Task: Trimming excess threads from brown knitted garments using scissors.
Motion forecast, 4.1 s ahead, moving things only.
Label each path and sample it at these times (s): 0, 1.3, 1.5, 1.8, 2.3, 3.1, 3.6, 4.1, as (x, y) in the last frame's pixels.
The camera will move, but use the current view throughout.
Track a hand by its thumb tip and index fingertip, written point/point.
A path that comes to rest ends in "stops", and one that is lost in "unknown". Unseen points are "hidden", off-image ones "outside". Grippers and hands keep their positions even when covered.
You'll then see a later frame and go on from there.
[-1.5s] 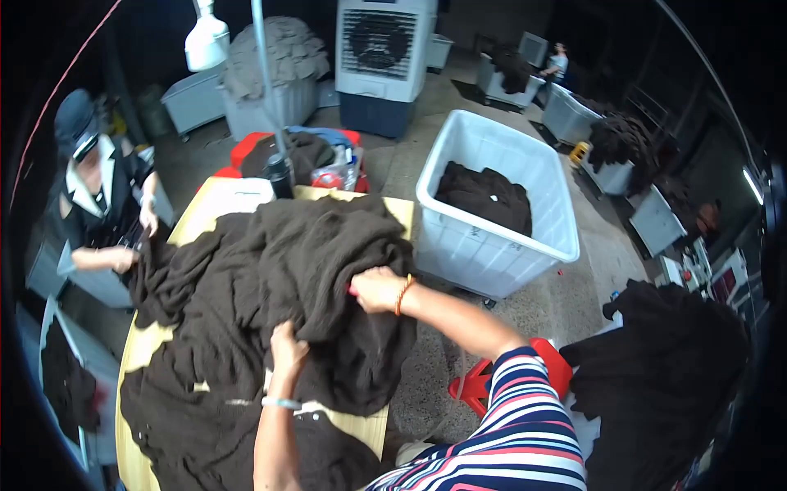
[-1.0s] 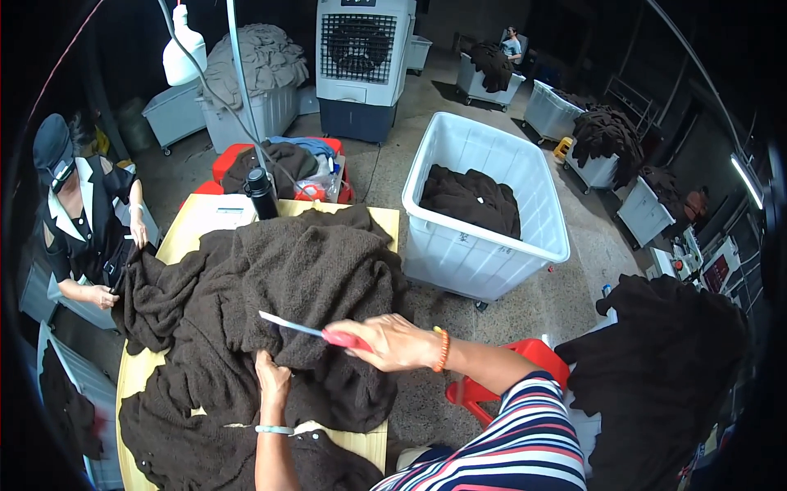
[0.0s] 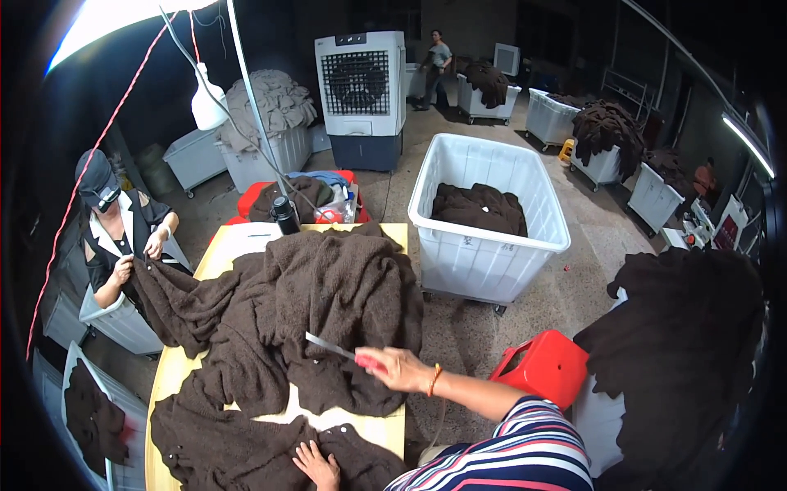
red-handled scissors: (352, 356) (378, 488) (382, 487) (384, 486) (390, 480) (399, 476) stops
left hand: (334, 457)/(311, 442) outside/(368, 488) outside/(366, 489) outside stops
right hand: (368, 371)/(359, 349) outside/(394, 489) outside/(392, 490) outside (394, 490)/outside (398, 490)/outside (401, 490)/(401, 490) (399, 489)/outside

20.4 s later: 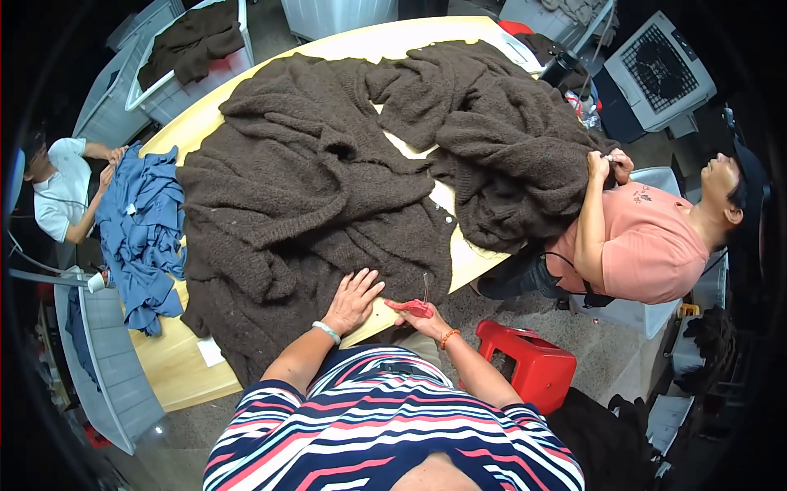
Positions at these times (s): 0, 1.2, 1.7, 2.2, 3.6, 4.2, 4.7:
red-handled scissors: (422, 304) (433, 294) (398, 281) (352, 319) (337, 313) (288, 278) (277, 279)
brown knitted garment: (307, 190) (307, 190) (276, 185) (259, 227) (243, 235) (240, 222) (235, 220)
left hand: (371, 302)/(382, 284) (305, 253)/(293, 238) (260, 213)/(259, 216) (292, 286)/(292, 285) (275, 283)/(273, 293) (242, 248)/(239, 249) (246, 256)/(242, 253)
right hand: (398, 311)/(392, 305) (415, 305)/(420, 298) (394, 298)/(396, 281) (378, 332)/(379, 318) (366, 324)/(364, 312) (305, 294)/(317, 283) (299, 291)/(313, 281)

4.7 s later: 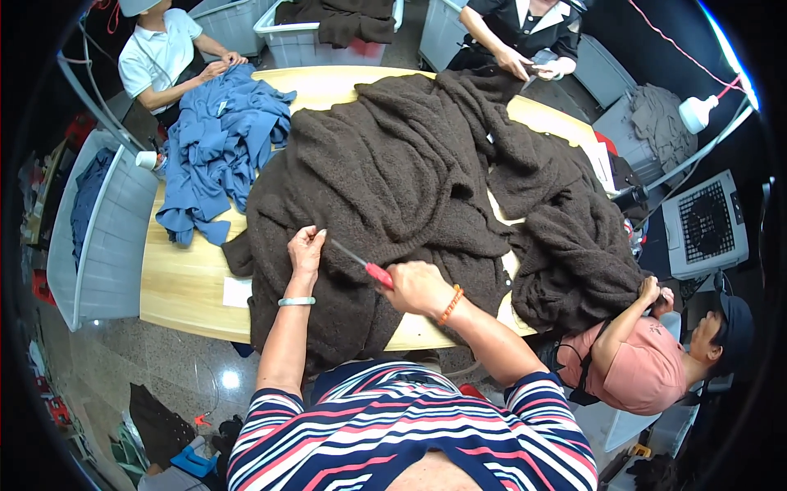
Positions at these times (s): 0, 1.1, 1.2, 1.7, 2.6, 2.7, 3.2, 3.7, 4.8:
red-handled scissors: (368, 266) (411, 260) (418, 262) (447, 286) (449, 292) (449, 291) (447, 291) (447, 292) (443, 305)
brown knitted garment: (363, 196) (551, 269) stops
left hand: (327, 229)/(322, 225) (377, 247)/(377, 221) (376, 256)/(378, 231) (369, 281)/(377, 263) stops
right hand: (385, 286)/(398, 283) (410, 284)/(422, 281) (416, 285)/(427, 282) (436, 301)/(442, 302) (439, 306)/(439, 299) (440, 306)/(440, 300) (438, 307)/(437, 299) (437, 306)/(437, 300) (432, 314)/(432, 308)

